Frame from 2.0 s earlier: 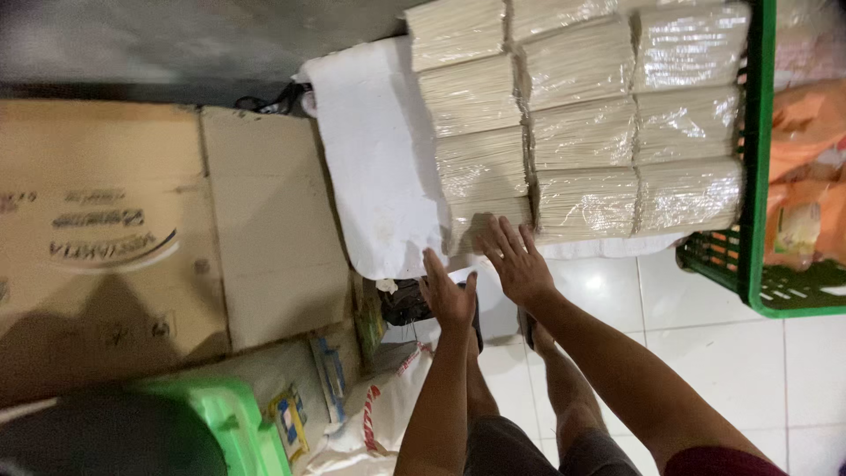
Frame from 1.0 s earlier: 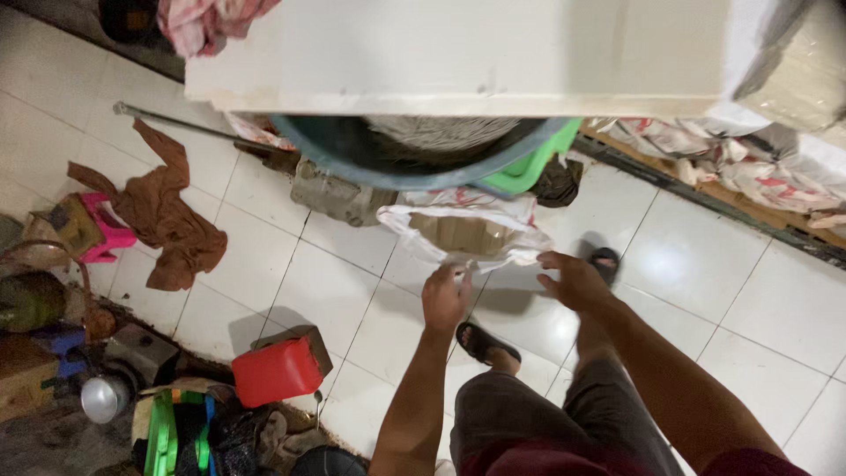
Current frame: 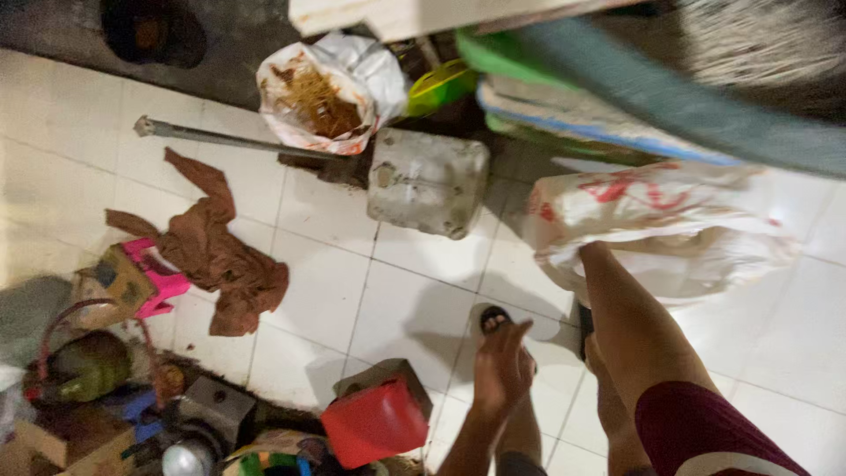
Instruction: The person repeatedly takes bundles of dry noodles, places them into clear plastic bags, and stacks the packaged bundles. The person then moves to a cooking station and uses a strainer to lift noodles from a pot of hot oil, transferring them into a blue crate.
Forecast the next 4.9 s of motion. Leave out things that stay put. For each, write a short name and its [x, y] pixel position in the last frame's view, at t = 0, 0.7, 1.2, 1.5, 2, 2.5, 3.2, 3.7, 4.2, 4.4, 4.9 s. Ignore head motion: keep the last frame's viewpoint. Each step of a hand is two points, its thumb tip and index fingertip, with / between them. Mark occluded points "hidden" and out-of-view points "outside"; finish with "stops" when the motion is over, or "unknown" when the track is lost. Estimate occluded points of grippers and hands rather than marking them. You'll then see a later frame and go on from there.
bundle of dry noodles in clear plastic bag: hidden [700, 287] outside outside outside hidden hidden hidden hidden hidden hidden
left hand: [524, 333]/[533, 313] [577, 434]/[563, 398] outside unknown
right hand: [557, 220]/[564, 214] [739, 319]/[712, 270] outside outside unknown

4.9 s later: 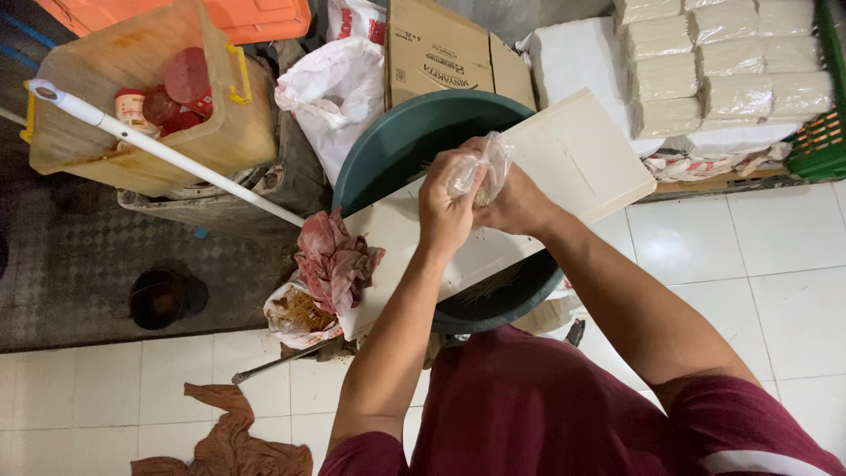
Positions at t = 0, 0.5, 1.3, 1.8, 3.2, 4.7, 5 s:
bundle of dry noodles in clear plastic bag: [477, 178] [467, 179] [459, 187] [466, 197] [466, 204] [513, 269] [437, 205]
left hand: [483, 169]/[478, 161] [479, 188]/[462, 165] [471, 215]/[429, 165] [471, 213]/[458, 192] [482, 234]/[448, 180] [493, 274]/[484, 244] [415, 219]/[404, 185]
right hand: [456, 218]/[455, 160] [468, 207]/[472, 158] [473, 217]/[469, 181] [469, 225]/[469, 187] [477, 229]/[474, 186] [524, 297]/[501, 246] [455, 230]/[422, 202]

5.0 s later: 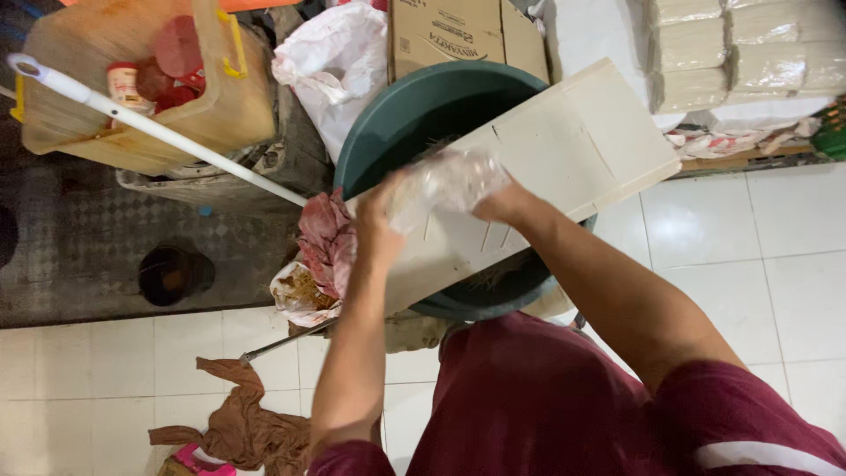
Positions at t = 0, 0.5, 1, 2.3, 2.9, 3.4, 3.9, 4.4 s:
bundle of dry noodles in clear plastic bag: [443, 189] [532, 216] [500, 212] [462, 181] [469, 186] stops
left hand: [420, 202]/[408, 167] [497, 215]/[506, 180] [481, 220]/[474, 190] [464, 194]/[448, 170] [469, 205]/[460, 186] [475, 211]/[458, 172] [476, 203]/[462, 178] [461, 202]/[444, 181]
right hand: [462, 219]/[427, 188] [540, 232]/[521, 186] [510, 225]/[484, 206] [465, 205]/[471, 155] [477, 204]/[477, 160] [484, 205]/[487, 177] [482, 214]/[481, 167] [478, 202]/[479, 174]

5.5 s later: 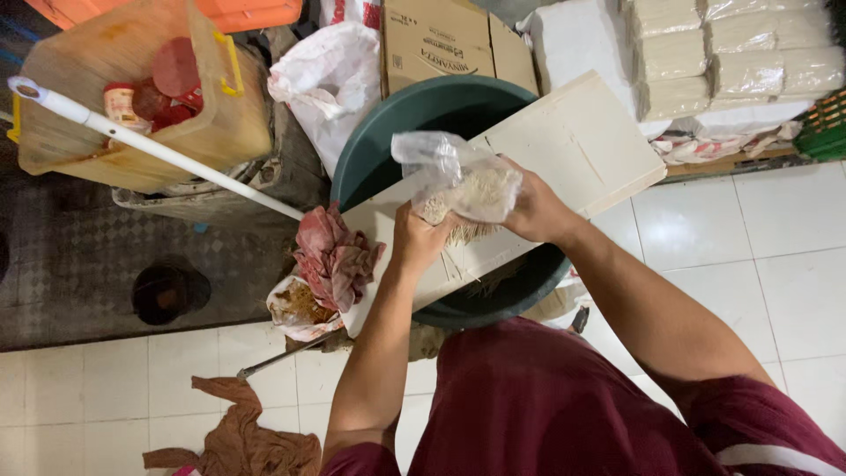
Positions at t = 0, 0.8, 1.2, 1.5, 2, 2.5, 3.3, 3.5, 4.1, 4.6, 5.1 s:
bundle of dry noodles in clear plastic bag: [467, 194] [522, 292] [535, 291] [577, 259] [606, 245] [593, 247] [592, 224] [590, 224] [602, 218] [591, 220] [590, 220]
left hand: [460, 208]/[454, 182] [500, 284]/[503, 301] [516, 299]/[516, 317] [483, 266]/[459, 235] [514, 282]/[509, 264] [590, 255]/[590, 219] [564, 282]/[549, 255] [581, 296]/[562, 244] [559, 302]/[546, 267] [589, 296]/[579, 286] [565, 278]/[568, 261]
right hand: [477, 219]/[472, 171] [534, 281]/[523, 265] [546, 274]/[532, 259] [610, 236]/[582, 235] [645, 227]/[610, 226] [607, 221]/[585, 218] [614, 203]/[593, 200] [609, 202]/[587, 197] [630, 197]/[610, 194] [614, 197]/[591, 197] [604, 198]/[582, 194]

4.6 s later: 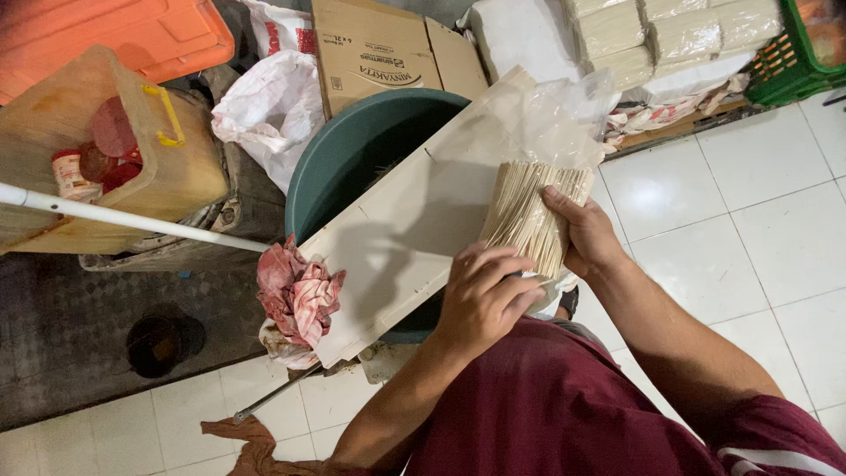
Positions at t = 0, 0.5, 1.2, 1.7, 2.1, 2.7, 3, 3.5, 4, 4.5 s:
bundle of dry noodles in clear plastic bag: [537, 214] [533, 217] [476, 222] [418, 215] [413, 216] [408, 212] [404, 214] [412, 210] [402, 207] [400, 207]
left hand: [541, 292]/[530, 285] [518, 278]/[517, 261] [456, 218]/[454, 188] [432, 235]/[420, 220] [415, 234]/[389, 196] [410, 224]/[407, 210] [400, 229]/[397, 211] [418, 235]/[388, 199] [395, 226]/[388, 204] [407, 222]/[387, 193]
right hand: [554, 189]/[534, 191] [543, 192]/[524, 190] [472, 208]/[467, 191] [430, 239]/[422, 202] [441, 234]/[424, 203] [425, 225]/[412, 191] [424, 221]/[410, 193] [434, 223]/[410, 185] [416, 228]/[398, 181] [422, 219]/[404, 182]

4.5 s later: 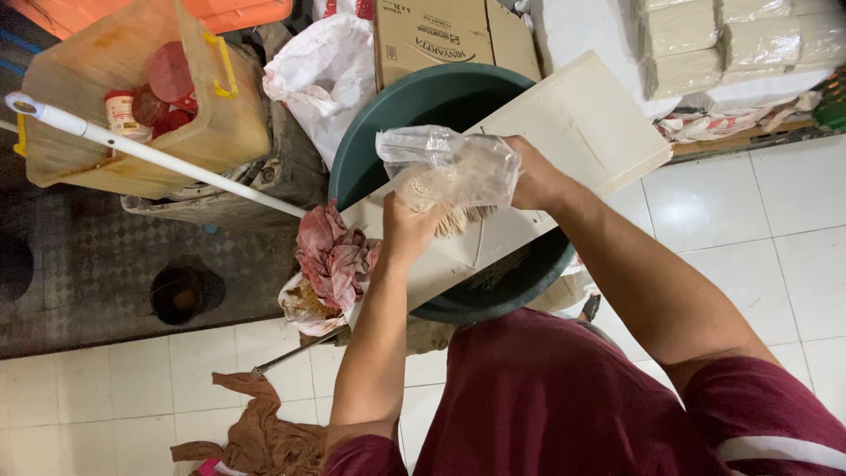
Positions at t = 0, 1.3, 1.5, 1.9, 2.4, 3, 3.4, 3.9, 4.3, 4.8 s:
bundle of dry noodles in clear plastic bag: [452, 182] [480, 206] [515, 281] [502, 259] [537, 286] [591, 235] [477, 173] [439, 183] [431, 187] [439, 190]
left hand: [457, 198]/[441, 166] [459, 218]/[457, 201] [485, 274]/[480, 246] [472, 237]/[482, 248] [505, 295]/[501, 285] [503, 251]/[497, 221] [472, 197]/[462, 171] [450, 207]/[440, 181] [443, 209]/[433, 190] [447, 204]/[433, 185]
right hand: [471, 197]/[459, 158] [484, 218]/[473, 185] [509, 269]/[492, 239] [512, 211]/[500, 203] [547, 260]/[536, 239] [613, 204]/[598, 188] [485, 193]/[485, 154] [446, 201]/[447, 152] [449, 204]/[441, 161] [458, 208]/[451, 160]

